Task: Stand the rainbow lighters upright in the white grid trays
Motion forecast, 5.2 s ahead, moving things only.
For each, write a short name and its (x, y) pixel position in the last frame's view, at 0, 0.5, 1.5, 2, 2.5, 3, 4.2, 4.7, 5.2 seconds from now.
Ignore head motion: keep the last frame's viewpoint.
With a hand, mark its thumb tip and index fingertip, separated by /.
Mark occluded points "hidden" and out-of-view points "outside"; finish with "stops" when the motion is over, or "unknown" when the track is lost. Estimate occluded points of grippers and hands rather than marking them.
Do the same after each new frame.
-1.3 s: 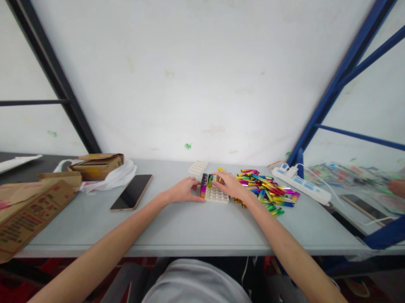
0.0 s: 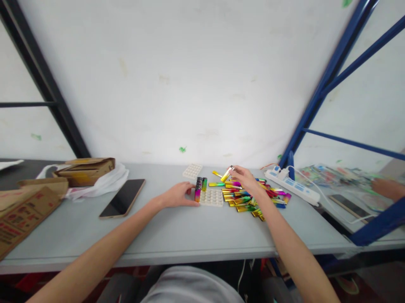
silver and gold lighter: (227, 174) (227, 173) (222, 179) (216, 186) (206, 186) stops
right hand: (230, 171)/(228, 171) (224, 169)/(224, 176) (216, 178)/(224, 185) (211, 179)/(214, 186) (206, 186)/(211, 191) (222, 175)/(221, 178) (234, 166)/(234, 169) (227, 167)/(225, 179) (219, 174)/(223, 186)

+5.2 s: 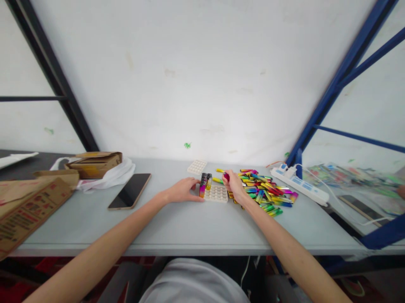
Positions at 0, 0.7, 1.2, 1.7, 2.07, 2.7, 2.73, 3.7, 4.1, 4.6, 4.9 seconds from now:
pink and gold lighter: (227, 177) (224, 175) (213, 187) (209, 185) stops
green and gold lighter: (218, 181) (218, 181) (218, 181) (218, 181) (218, 181) (220, 180) (220, 180) (225, 171) (226, 176) stops
right hand: (224, 170)/(228, 182) (224, 166)/(219, 178) (211, 181)/(214, 181) (208, 184)/(211, 184) (217, 178)/(219, 182) (223, 182)/(223, 180) (223, 181)/(223, 179) (221, 169)/(220, 173) (218, 173)/(226, 182) (218, 172)/(224, 182) (220, 175)/(225, 182)

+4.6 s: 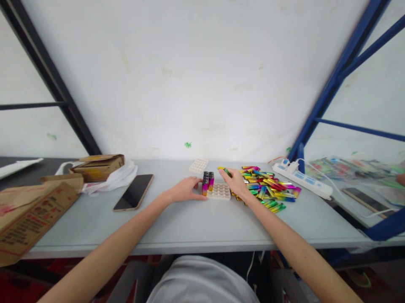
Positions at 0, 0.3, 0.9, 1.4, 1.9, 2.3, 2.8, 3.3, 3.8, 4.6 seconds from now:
green and gold lighter: (228, 173) (227, 174) (221, 185) (211, 188) stops
silver and gold lighter: (221, 168) (221, 168) (221, 168) (221, 168) (221, 168) (224, 168) (231, 166) (225, 175) stops
right hand: (220, 170)/(226, 179) (222, 173)/(227, 179) (216, 177)/(224, 184) (208, 187)/(216, 191) (239, 174)/(237, 174) (229, 171)/(229, 171) (233, 160)/(231, 162) (220, 175)/(230, 182) (221, 177)/(231, 183) (222, 177)/(224, 181)

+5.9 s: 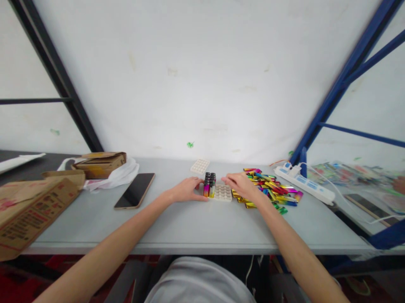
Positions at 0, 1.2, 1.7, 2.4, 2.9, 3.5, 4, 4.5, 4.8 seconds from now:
silver and gold lighter: hidden (232, 172) (228, 172) (231, 174) (228, 172) (220, 181) stops
right hand: (222, 180)/(227, 188) (233, 168)/(231, 170) (224, 172)/(230, 180) (225, 173)/(234, 182) (223, 173)/(226, 180) (218, 179)/(222, 185) (216, 184)/(219, 185) (242, 177)/(239, 176) (237, 172)/(236, 169)

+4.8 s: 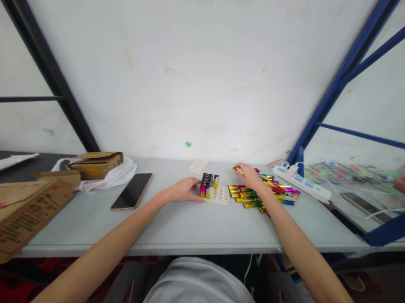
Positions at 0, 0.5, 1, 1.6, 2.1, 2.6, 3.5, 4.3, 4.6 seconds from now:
green and gold lighter: (238, 169) (231, 174) (230, 169) (228, 178) (228, 178) (227, 173) (216, 185) stops
right hand: (235, 172)/(234, 169) (226, 171)/(228, 171) (225, 170)/(224, 175) (227, 170)/(229, 183) (228, 170)/(228, 184) (227, 167)/(222, 175) (217, 183)/(217, 184) unknown

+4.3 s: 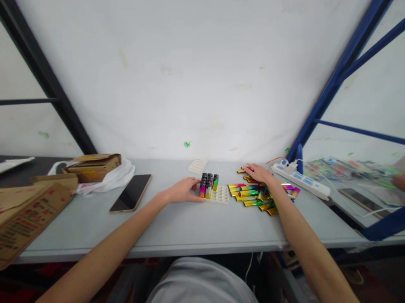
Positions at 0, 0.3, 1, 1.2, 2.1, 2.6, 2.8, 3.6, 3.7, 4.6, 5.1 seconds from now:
red and gold lighter: hidden hidden (229, 175) (231, 175) (230, 166) (228, 169) (229, 169) (228, 175) (229, 175) (216, 185) (215, 185)

